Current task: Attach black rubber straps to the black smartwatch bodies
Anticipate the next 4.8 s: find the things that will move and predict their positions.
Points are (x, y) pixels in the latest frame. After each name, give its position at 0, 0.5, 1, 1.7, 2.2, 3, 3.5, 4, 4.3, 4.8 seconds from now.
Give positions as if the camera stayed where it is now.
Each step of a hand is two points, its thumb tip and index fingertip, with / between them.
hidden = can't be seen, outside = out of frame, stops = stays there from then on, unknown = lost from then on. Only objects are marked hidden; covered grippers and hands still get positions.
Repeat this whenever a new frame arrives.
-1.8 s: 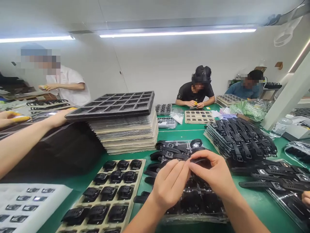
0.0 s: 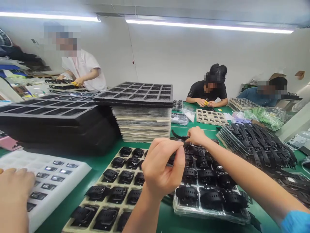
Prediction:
black smartwatch with rubber strap: (187, 138) (213, 153) (209, 144) (222, 162) (225, 159) (226, 159) (218, 152) (220, 158) (219, 158) (220, 160)
left hand: (178, 148)/(187, 148) (206, 148)/(207, 143) (207, 141)/(206, 144) (226, 172)/(221, 152) (222, 164)/(226, 157) (226, 168)/(223, 157) (213, 149)/(211, 146) (221, 157)/(217, 151) (224, 162)/(219, 152) (233, 168)/(225, 156)
right hand: (185, 135)/(186, 132) (218, 150)/(208, 154) (221, 171)/(204, 167) (220, 152)/(220, 157) (220, 153)/(221, 160) (225, 152)/(226, 152) (228, 156)/(221, 153) (220, 152)/(217, 166) (221, 153)/(217, 167) (217, 155)/(211, 154)

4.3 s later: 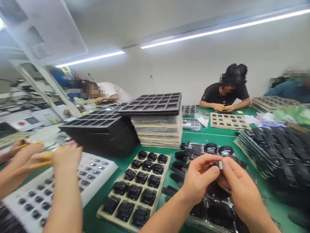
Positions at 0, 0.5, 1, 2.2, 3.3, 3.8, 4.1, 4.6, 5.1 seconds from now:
black smartwatch with rubber strap: (219, 166) (223, 168) (225, 169) (225, 190) (236, 194) (224, 163) (228, 162) (213, 159) (220, 165)
left hand: (222, 170)/(222, 160) (229, 178)/(229, 165) (226, 175)/(230, 163) (232, 174)/(239, 190) (239, 180)/(249, 197) (221, 170)/(226, 157) (220, 170)/(229, 168) (211, 158)/(210, 154) (212, 161)/(217, 156)
right hand: (223, 161)/(221, 176) (223, 163)/(219, 161) (227, 165)/(226, 157) (238, 152)/(236, 158) (242, 147)/(241, 152) (229, 153)/(223, 162) (232, 154)/(227, 163) (215, 169)/(213, 151) (211, 170)/(208, 167)

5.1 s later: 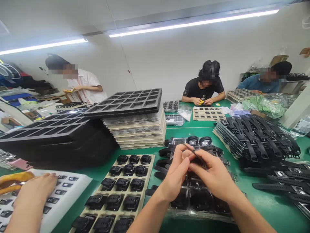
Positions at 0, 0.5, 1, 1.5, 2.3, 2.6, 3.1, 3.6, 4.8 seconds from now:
black smartwatch with rubber strap: (196, 159) (201, 156) (202, 158) (203, 158) (200, 158) (199, 157) (196, 154) (196, 154) (201, 158)
left hand: (187, 157)/(193, 150) (197, 162)/(196, 157) (202, 164)/(199, 150) (202, 167)/(201, 156) (199, 163)/(198, 153) (198, 161)/(198, 153) (197, 158)/(193, 149) (198, 159)/(194, 150) (201, 162)/(198, 152)
right hand: (188, 165)/(186, 163) (203, 155)/(200, 153) (197, 157)/(199, 156) (209, 157)/(202, 153) (205, 159)/(198, 156) (203, 159)/(197, 159) (202, 157)/(198, 154) (202, 157)/(197, 154) unknown

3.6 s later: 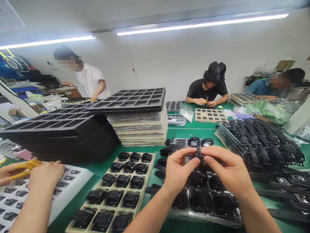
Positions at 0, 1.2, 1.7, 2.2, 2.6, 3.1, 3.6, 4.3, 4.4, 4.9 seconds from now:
black smartwatch with rubber strap: (199, 155) (203, 158) (195, 164) (200, 158) (194, 157) (200, 160) (202, 166) (206, 166) (205, 166) (184, 138)
left hand: (200, 160)/(196, 150) (204, 163)/(200, 152) (205, 166)/(201, 152) (204, 163)/(199, 151) (203, 163)/(196, 152) (206, 166)/(199, 158) (209, 178)/(209, 166) (202, 178)/(203, 169) (201, 175)/(203, 167) (158, 150)/(163, 147)

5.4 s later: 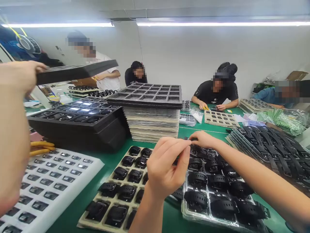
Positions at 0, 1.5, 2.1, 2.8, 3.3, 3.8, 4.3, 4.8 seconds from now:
black smartwatch with rubber strap: (195, 146) hidden outside (288, 168) (288, 161) (286, 165) (276, 166) (296, 169)
right hand: (189, 142)/(189, 140) (240, 147)/(240, 144) (240, 147)/(228, 149) (233, 157)/(237, 174) (244, 164)/(229, 161) (238, 153)/(219, 154) (234, 156)/(219, 153) (239, 156)/(221, 151)

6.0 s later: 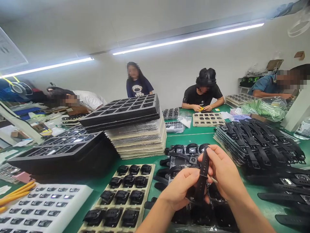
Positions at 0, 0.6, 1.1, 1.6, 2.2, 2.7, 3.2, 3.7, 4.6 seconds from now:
black smartwatch with rubber strap: (200, 184) (201, 184) (196, 159) (197, 162) (185, 167) (187, 175) (191, 167) (196, 165) (200, 169)
left hand: (201, 171)/(209, 188) (203, 171)/(213, 189) (192, 170)/(195, 155) (192, 174)/(198, 164) (175, 160)/(178, 159) (177, 171)/(193, 164) (193, 171)/(192, 162) (194, 170)/(192, 161) (199, 179)/(198, 169)
right hand: (204, 147)/(205, 154) (207, 144)/(207, 152) (195, 155)/(192, 161) (197, 155)/(192, 157) (187, 175)/(182, 155) (182, 179)/(177, 176) (191, 167)/(188, 165) (195, 163)/(188, 163) (210, 167)/(201, 160)

